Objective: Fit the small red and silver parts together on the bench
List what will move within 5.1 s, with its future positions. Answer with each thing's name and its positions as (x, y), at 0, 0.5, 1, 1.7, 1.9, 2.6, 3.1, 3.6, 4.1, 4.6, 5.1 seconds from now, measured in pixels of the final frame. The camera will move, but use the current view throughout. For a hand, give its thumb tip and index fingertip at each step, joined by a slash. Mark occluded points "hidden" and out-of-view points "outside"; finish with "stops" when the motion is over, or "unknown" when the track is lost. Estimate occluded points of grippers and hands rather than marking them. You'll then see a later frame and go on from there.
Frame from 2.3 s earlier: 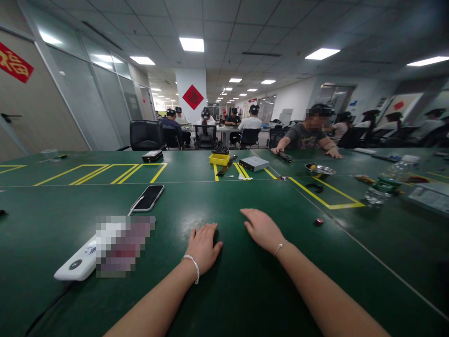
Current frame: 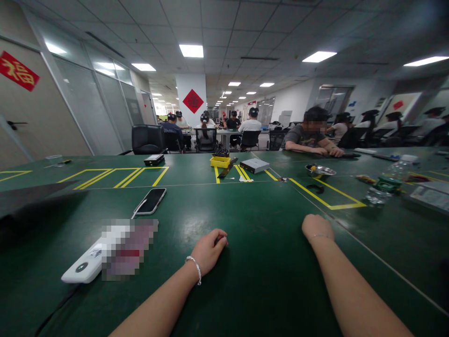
small red part with silver tip: hidden (220, 239) (221, 239) (223, 238) (222, 238) (224, 238) (219, 236) (263, 209) (317, 220) (321, 220) (321, 220)
left hand: (224, 238)/(228, 237) (224, 244)/(226, 235) (225, 242)/(228, 236) (224, 239)/(228, 234) (224, 243)/(226, 236) (225, 242)/(225, 238) (222, 237)/(221, 238) (222, 241)/(221, 232) (222, 247)/(223, 239) (223, 247)/(223, 235) (227, 252)/(226, 226)
right hand: (308, 223)/(304, 225) (237, 235)/(235, 233) (232, 236)/(232, 233) (231, 234)/(231, 233) (231, 239)/(232, 233) (227, 233)/(229, 235) (226, 232)/(224, 242) (266, 212)/(265, 211) (320, 218)/(321, 218) (290, 208)/(294, 197) (257, 221)/(251, 211)

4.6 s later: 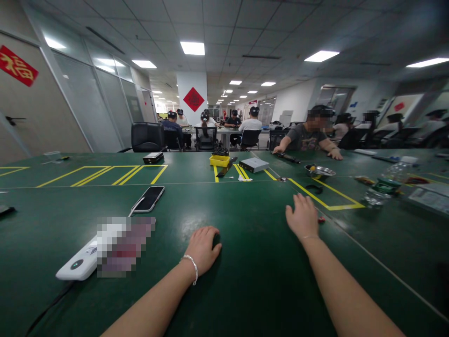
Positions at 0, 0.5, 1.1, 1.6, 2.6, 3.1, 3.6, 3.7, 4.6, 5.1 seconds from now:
small red part with silver tip: (320, 221) (320, 221) (313, 217) (288, 206) (214, 236) (214, 235) (216, 233) (217, 233) (216, 233) (272, 207)
small orange-red cap: (323, 220) (323, 220) hidden hidden hidden hidden (226, 233) (227, 233) (221, 232) hidden
left hand: (220, 245)/(221, 233) (224, 251)/(223, 225) (224, 251)/(224, 227) (224, 246)/(224, 229) (218, 240)/(219, 235) (218, 235)/(219, 233) (219, 237)/(218, 234) (219, 237)/(218, 233) (218, 235)/(215, 234) (219, 237)/(215, 226)
right hand: (289, 208)/(293, 197) (255, 220)/(249, 211) (315, 222)/(311, 217) (288, 210)/(285, 207) (308, 222)/(308, 222) (257, 219)/(255, 218) (229, 232)/(228, 228) (228, 233)/(227, 228) (225, 229)/(219, 229) (274, 207)/(271, 205)

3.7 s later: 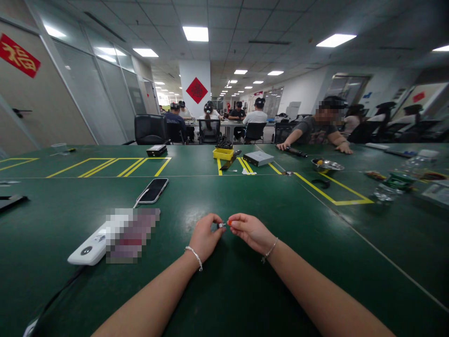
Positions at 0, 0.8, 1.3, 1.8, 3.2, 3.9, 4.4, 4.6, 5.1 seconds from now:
small red part with silver tip: (221, 225) (220, 225) (277, 200) hidden hidden hidden (220, 222) stops
small orange-red cap: (231, 225) (225, 223) hidden hidden hidden (325, 216) (325, 216) (314, 216) (280, 219)
right hand: (232, 225)/(231, 220) (228, 221)/(222, 221) (278, 201)/(276, 198) unknown

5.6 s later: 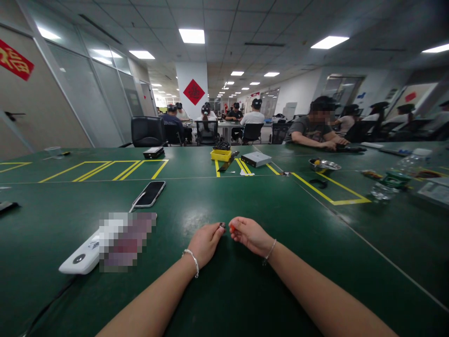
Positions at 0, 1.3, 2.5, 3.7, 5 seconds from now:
small red part with silver tip: (222, 225) (217, 227) (220, 228) (316, 215) hidden
left hand: (223, 229)/(226, 236) (220, 230)/(222, 224) (218, 232)/(220, 228) (221, 241)/(219, 227) (224, 245)/(221, 225)
right hand: (232, 224)/(231, 226) (232, 232)/(229, 224) (227, 223)/(221, 226) (321, 214)/(318, 214) (313, 212)/(309, 204)

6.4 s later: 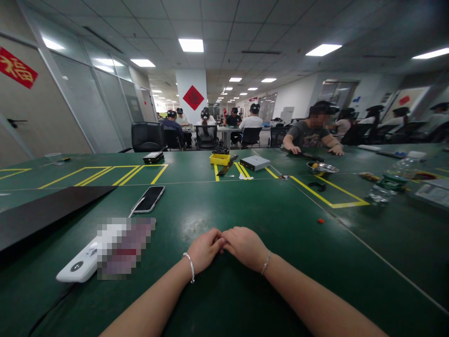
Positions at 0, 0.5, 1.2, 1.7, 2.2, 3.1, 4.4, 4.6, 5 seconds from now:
small red part with silver tip: hidden hidden hidden hidden (220, 229) (231, 243) (229, 243) (229, 243) (231, 245)
small orange-red cap: (321, 221) hidden hidden hidden (250, 218) (243, 236) (235, 237) (234, 236) (236, 240)
left hand: (224, 239)/(225, 242) (222, 238)/(223, 240) (221, 236)/(221, 236) (219, 231)/(219, 231) (218, 231)/(219, 232) (232, 248)/(232, 245) (233, 246)/(231, 247) (231, 246)/(230, 247) (235, 252)/(234, 248)
right hand: (223, 245)/(224, 241) (302, 207)/(308, 203) (282, 211)/(280, 210) (252, 218)/(251, 215) (253, 223)/(251, 218) (245, 239)/(242, 237) (239, 240)/(232, 241) (238, 243)/(230, 241) (238, 245)/(235, 243)

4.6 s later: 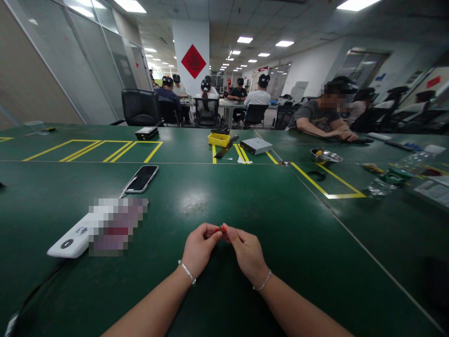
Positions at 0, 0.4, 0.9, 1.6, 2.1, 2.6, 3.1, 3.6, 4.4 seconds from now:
small red part with silver tip: (220, 230) (222, 233) (318, 215) (320, 217) (320, 217) (283, 223) (250, 229) (220, 234) (217, 230)
small orange-red cap: (224, 229) (226, 233) (274, 227) (328, 220) (328, 220) (328, 220) (328, 220) (294, 219) (240, 218)
left hand: (222, 232)/(221, 233) (225, 239)/(225, 234) (219, 242)/(223, 231) (220, 246)/(223, 225) (220, 247)/(224, 230) (220, 247)/(225, 231) (224, 238)/(226, 238) (220, 233)/(222, 236) (220, 234)/(220, 231)
right hand: (229, 231)/(221, 227) (229, 233)/(227, 230) (319, 212)/(316, 211) (232, 237)/(226, 222) (325, 218)/(321, 203) (312, 211)/(308, 207) (224, 244)/(221, 240) (319, 214)/(323, 207) (242, 217)/(243, 214)

